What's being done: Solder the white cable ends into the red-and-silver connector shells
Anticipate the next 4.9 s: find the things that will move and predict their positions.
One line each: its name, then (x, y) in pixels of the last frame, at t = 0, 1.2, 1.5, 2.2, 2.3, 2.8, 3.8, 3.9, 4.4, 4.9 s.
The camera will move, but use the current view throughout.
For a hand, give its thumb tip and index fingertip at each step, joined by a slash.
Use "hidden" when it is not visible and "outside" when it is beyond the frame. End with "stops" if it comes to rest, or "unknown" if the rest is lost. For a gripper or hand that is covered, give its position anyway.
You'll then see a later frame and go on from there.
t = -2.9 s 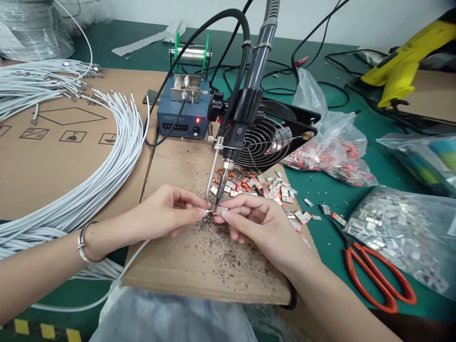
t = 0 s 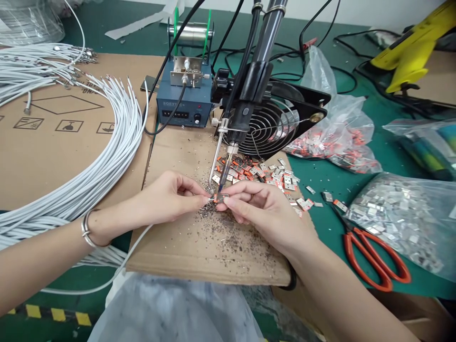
right hand: (223, 199)/(221, 196) (220, 203)/(220, 197) (220, 202)/(221, 197) (224, 202)/(223, 197) (225, 201)/(223, 197) (221, 202)/(220, 199) (223, 204)/(221, 200) (224, 204)/(222, 199) (224, 204)/(221, 198) (222, 208)/(221, 202)

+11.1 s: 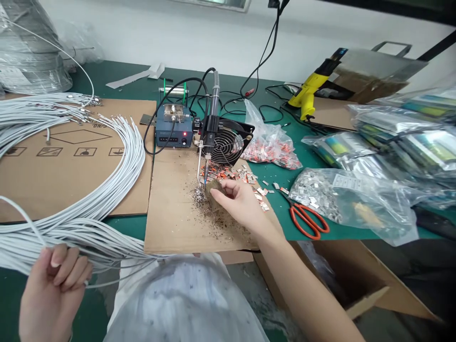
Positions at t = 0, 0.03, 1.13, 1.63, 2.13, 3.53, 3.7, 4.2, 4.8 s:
white cable: (32, 226) (32, 226) hidden (126, 315) (94, 322) hidden hidden hidden outside
red-and-silver connector shell: hidden hidden hidden hidden (233, 298) hidden hidden hidden (179, 292)
small brown abrasive pad: (214, 189) (214, 190) outside hidden hidden hidden hidden hidden hidden
right hand: (215, 190)/(225, 200) (214, 191)/(225, 201) outside/(455, 240) (421, 222)/(428, 226) (237, 300)/(233, 302) unknown

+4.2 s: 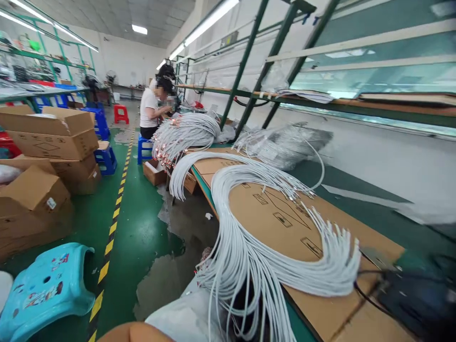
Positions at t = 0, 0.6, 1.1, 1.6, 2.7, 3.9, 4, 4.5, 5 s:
white cable: hidden (246, 298) (252, 313) (267, 330) (271, 334) outside outside outside outside

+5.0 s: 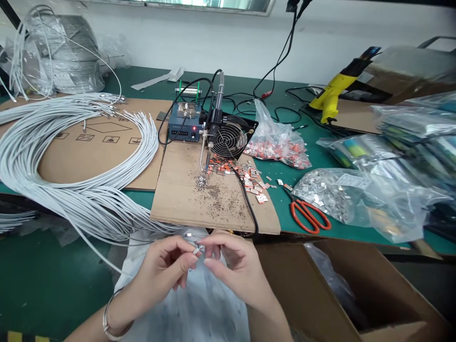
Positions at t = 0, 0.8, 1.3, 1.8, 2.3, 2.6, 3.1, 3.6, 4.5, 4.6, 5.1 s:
white cable: (100, 256) (104, 246) (143, 236) (158, 204) (161, 199) (162, 196) (164, 195) (163, 197) stops
red-and-silver connector shell: (200, 249) (197, 237) hidden hidden hidden hidden hidden hidden hidden hidden hidden
red-and-silver connector shell: hidden hidden (260, 196) (217, 182) (209, 174) stops
left hand: (197, 254)/(196, 263) (191, 240)/(189, 249) (175, 199)/(174, 199) (203, 178)/(199, 185) (203, 176)/(205, 181) stops
right hand: (202, 255)/(198, 243) (221, 228)/(218, 226) (261, 198)/(259, 198) (215, 183)/(215, 183) (207, 174)/(208, 174) stops

